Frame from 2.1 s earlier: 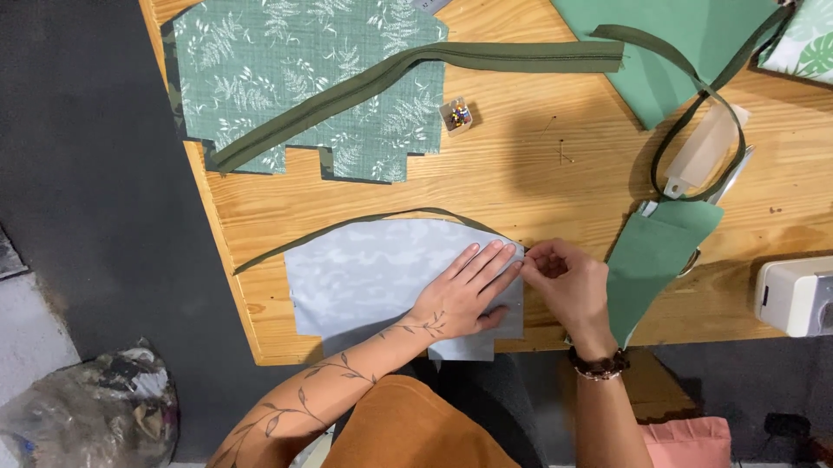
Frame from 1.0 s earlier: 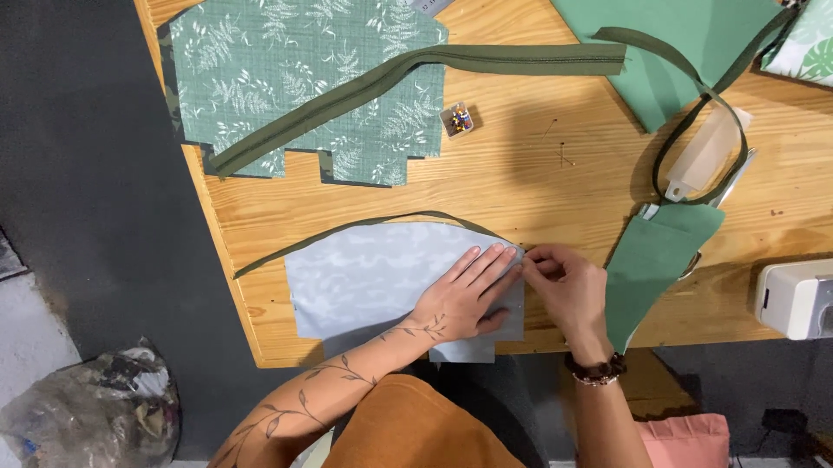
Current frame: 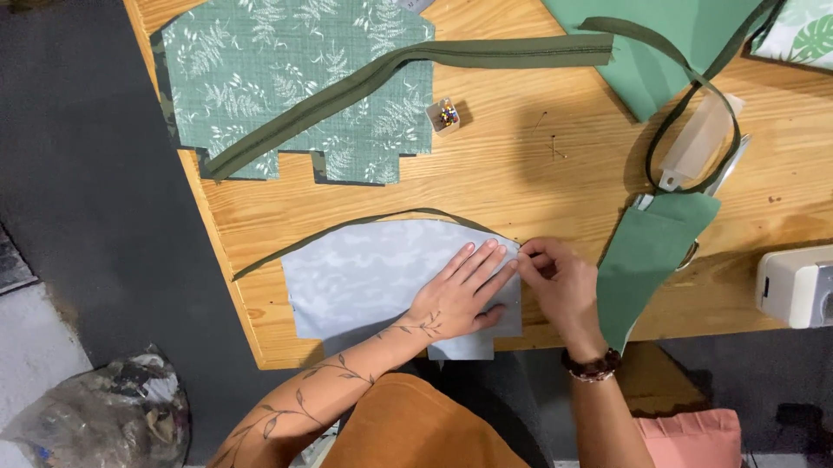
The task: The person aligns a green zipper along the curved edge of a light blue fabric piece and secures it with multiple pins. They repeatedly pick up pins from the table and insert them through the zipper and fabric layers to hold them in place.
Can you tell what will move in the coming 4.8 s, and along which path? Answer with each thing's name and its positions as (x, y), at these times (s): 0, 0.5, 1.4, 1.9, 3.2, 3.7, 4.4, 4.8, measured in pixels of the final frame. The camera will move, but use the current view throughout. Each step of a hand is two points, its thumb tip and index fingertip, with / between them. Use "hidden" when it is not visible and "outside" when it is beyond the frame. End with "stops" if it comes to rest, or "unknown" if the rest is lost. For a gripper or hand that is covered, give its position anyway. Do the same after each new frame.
narrow green zipper tape: (428, 211) (429, 211) (434, 207) (442, 198) (418, 220) stops
left hand: (507, 306)/(519, 263) (507, 305)/(517, 264) (499, 246)/(500, 243) (500, 246)/(502, 249) (457, 233)/(454, 234) (459, 230)/(458, 228) (459, 230)/(464, 238) (464, 235)/(465, 235)
right hand: (516, 260)/(520, 255) (516, 252)/(519, 249) (518, 252)/(520, 255) (503, 256)/(522, 250) (499, 239)/(499, 234) (504, 266)/(491, 250) (489, 262)/(485, 238) (489, 262)/(485, 238)

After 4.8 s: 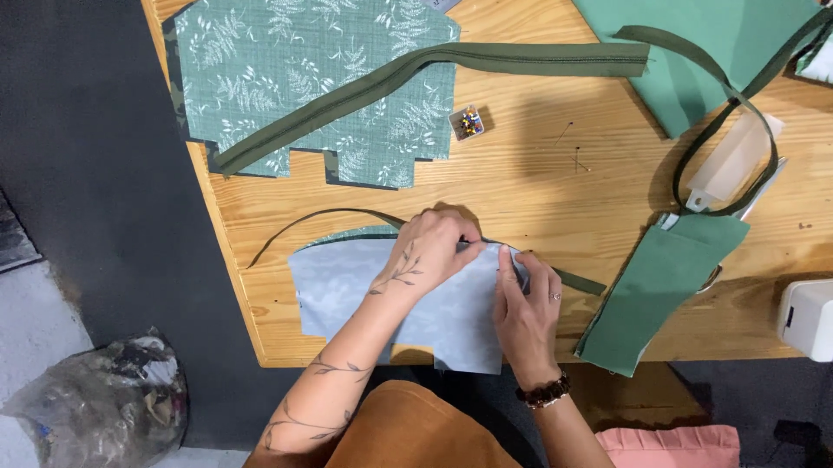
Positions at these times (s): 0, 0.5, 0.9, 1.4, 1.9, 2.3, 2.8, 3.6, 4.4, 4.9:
yellow-headed sewing pin: (584, 168) (584, 168) (584, 168) (583, 171) (563, 232) (510, 265) (512, 261) stops
right hand: (503, 274)/(501, 250) (503, 283)/(505, 260) (518, 279)/(519, 261) (587, 166)/(599, 166) (565, 238)/(562, 233) (508, 276)/(508, 271) (514, 267)/(516, 265) stops

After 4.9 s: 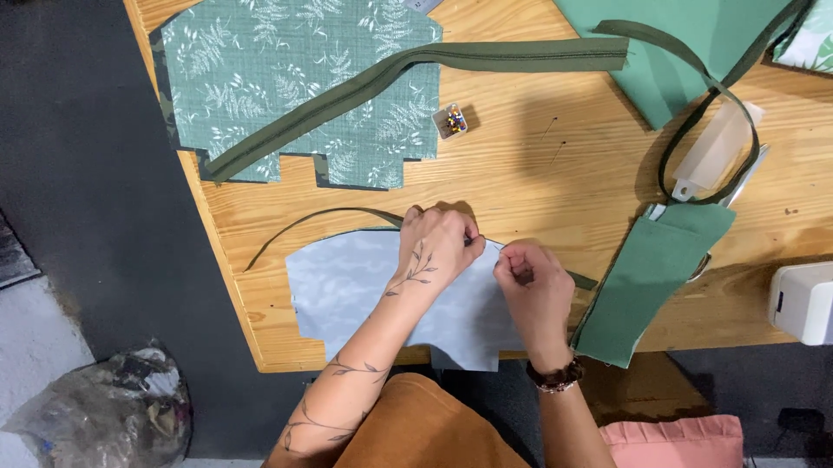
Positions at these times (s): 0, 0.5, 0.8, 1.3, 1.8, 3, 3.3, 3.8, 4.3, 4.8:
light blue fabric piece: (414, 298) (412, 297) (410, 298) (411, 298) (413, 298) (405, 297) stops
narrow green zipper tape: (424, 226) (424, 227) (421, 227) (420, 225) (420, 223) (413, 223) (405, 217) stops
left hand: (472, 243)/(469, 248) (473, 241)/(472, 242) (474, 240)/(469, 240) (470, 237)/(468, 240) (469, 238)/(469, 239) (465, 242)/(463, 225) (485, 264)/(492, 246) (478, 293)/(485, 254) (475, 291)/(482, 248) (476, 293)/(487, 246)
right hand: (505, 261)/(505, 260) (503, 262)/(503, 259) (503, 262)/(504, 258) (502, 256)/(503, 254) (499, 253)/(501, 253) (538, 261)/(538, 256) (529, 287)/(511, 264) (505, 284)/(491, 255) (501, 286)/(493, 254) (516, 254)/(511, 244)

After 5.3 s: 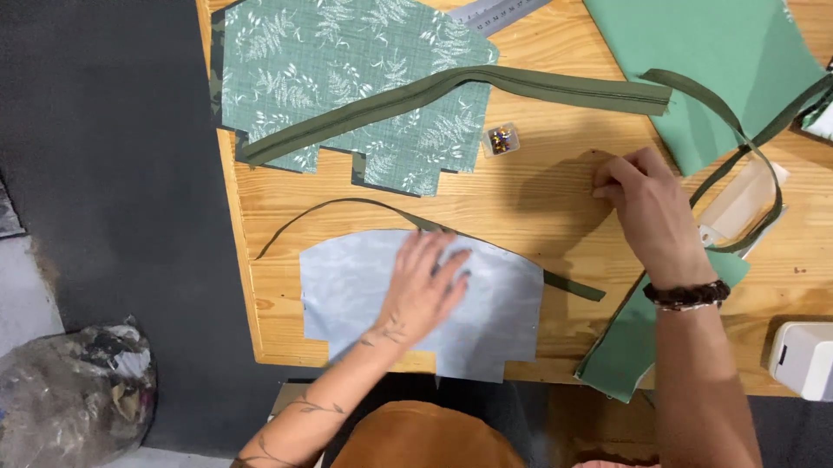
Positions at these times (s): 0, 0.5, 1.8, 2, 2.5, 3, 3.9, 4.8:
dark-headed sewing pin: (595, 190) (578, 209) (476, 244) (475, 242) stops
left hand: (469, 277)/(467, 253) (429, 229)/(430, 235) (447, 239)/(449, 239) (445, 239)/(449, 236) (446, 238)/(447, 238) (447, 237)/(446, 236) (448, 237)/(445, 235) (443, 241)/(433, 243)
right hand: (605, 183)/(604, 185) (591, 210)/(586, 210) (480, 258)/(481, 254) (479, 254)/(480, 251) stops

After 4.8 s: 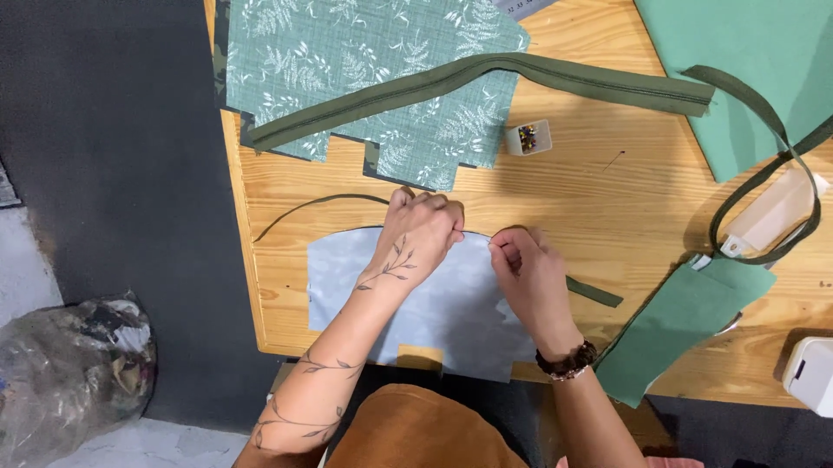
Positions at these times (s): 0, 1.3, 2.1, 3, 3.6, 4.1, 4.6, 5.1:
narrow green zipper tape: (436, 218) (439, 220) (445, 222) (451, 220) (453, 221) (447, 223) (437, 229) (436, 229)
dark-headed sewing pin: (616, 159) (616, 159) (616, 159) (616, 159) (619, 162) (492, 240) stops
left hand: (458, 238)/(448, 239) (464, 236)/(474, 239) (476, 243)/(476, 252) (496, 286)/(508, 259) (431, 209)/(433, 214) (445, 226)/(450, 223) (448, 234)/(452, 234) (451, 236)/(456, 234)
right hand: (495, 249)/(496, 248) (494, 246)/(495, 248) (481, 253)/(505, 239) (551, 239)/(553, 233) (636, 159)/(628, 161) (499, 247)/(495, 242) (503, 241)/(501, 239) (502, 241)/(501, 239)

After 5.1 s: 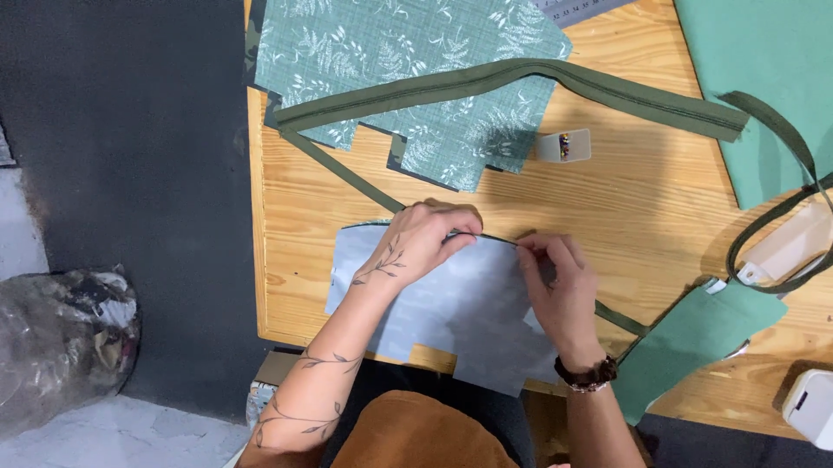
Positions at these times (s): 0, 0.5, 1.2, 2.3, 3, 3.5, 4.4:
dark-headed sewing pin: (518, 243) (509, 247) (505, 245) (501, 241) (497, 242) (495, 243) (496, 248)
right hand: (523, 248)/(523, 246) (509, 258)/(509, 253) (507, 254)/(507, 252) (502, 252)/(505, 254) stops

